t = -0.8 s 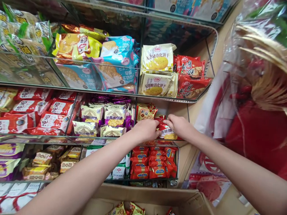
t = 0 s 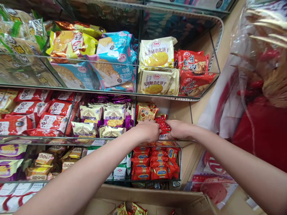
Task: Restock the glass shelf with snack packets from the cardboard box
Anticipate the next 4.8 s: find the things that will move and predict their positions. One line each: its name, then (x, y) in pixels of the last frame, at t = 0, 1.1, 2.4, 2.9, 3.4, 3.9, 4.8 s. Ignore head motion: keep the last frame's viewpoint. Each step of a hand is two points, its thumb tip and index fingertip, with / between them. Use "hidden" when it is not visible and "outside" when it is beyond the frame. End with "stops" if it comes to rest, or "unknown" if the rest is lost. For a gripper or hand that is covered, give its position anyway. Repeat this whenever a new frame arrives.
red and white walnut cookie packet: (164, 131) (169, 137) (169, 137) hidden hidden hidden hidden
red and white walnut cookie packet: hidden outside (170, 190) (177, 131) (168, 132) (168, 134) (172, 138)
left hand: (162, 130)/(159, 129) outside (152, 160)/(155, 178) (154, 131)/(157, 119) (144, 137)/(151, 136) (168, 140)/(166, 129) outside
right hand: (167, 139)/(166, 130) outside (188, 182)/(187, 170) (186, 127)/(183, 124) (173, 128)/(173, 127) (171, 135)/(165, 130) outside

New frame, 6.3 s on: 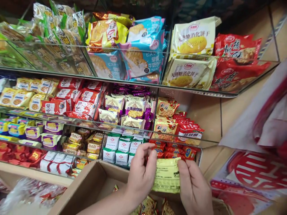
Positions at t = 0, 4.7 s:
yellow cookie packet with red edges: (167, 175) (159, 201)
left hand: (154, 153)/(155, 149) (160, 189)/(151, 190)
right hand: (180, 164)/(177, 172) (166, 205)/(163, 189)

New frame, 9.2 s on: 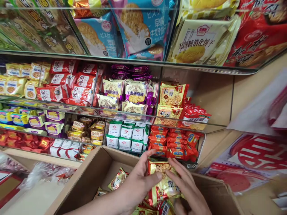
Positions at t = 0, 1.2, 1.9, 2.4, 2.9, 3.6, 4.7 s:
yellow cookie packet with red edges: (163, 181) hidden (171, 95) (177, 95) (175, 98) stops
yellow cookie packet with red edges: hidden hidden hidden hidden hidden (160, 189) (173, 144)

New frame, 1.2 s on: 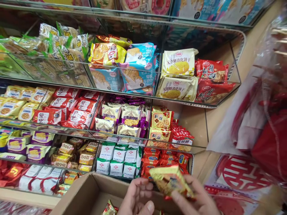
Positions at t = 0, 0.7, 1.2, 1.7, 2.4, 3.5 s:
yellow cookie packet with red edges: hidden hidden hidden hidden outside (166, 168)

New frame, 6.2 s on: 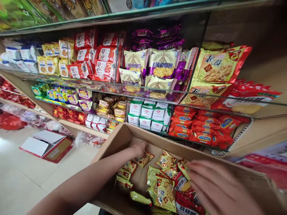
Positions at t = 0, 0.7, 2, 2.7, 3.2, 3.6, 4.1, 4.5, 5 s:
red and white walnut cookie packet: (246, 102) (246, 102) (246, 102) (246, 102) (246, 102) (246, 102) (246, 102) (246, 102) (234, 89)
yellow cookie packet with red edges: (220, 65) (220, 65) (220, 65) (220, 65) (220, 65) (220, 65) (218, 63) (224, 58) (226, 58)
yellow cookie packet with red edges: (143, 158) (186, 166) (204, 153) (273, 49) (218, 36) (209, 44) (214, 33) stops
left hand: (150, 153)/(148, 149) (193, 171)/(189, 167) (182, 126)/(181, 137) (230, 87)/(216, 101) unknown

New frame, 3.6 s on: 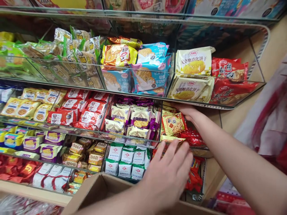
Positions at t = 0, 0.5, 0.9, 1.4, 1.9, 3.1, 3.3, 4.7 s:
red and white walnut cookie packet: (196, 142) (196, 142) (196, 142) (190, 141) (190, 139) (190, 137) (191, 137) (200, 145)
yellow cookie packet with red edges: (174, 124) (176, 125) (178, 123) (179, 123) (180, 123) (180, 119) (179, 119) (176, 127)
left hand: (183, 176)/(189, 157) (186, 148)/(177, 124) (184, 145)/(177, 124) (168, 123)/(175, 116) (173, 124)/(182, 116) (192, 140)/(184, 117) (192, 145)/(184, 118) (169, 195)/(175, 195)
right hand: (169, 101)/(171, 98) (176, 115)/(177, 111) (185, 123)/(186, 112) (184, 137)/(185, 132) (184, 136)/(184, 130) (186, 137)/(179, 123) (187, 134)/(181, 119) unknown

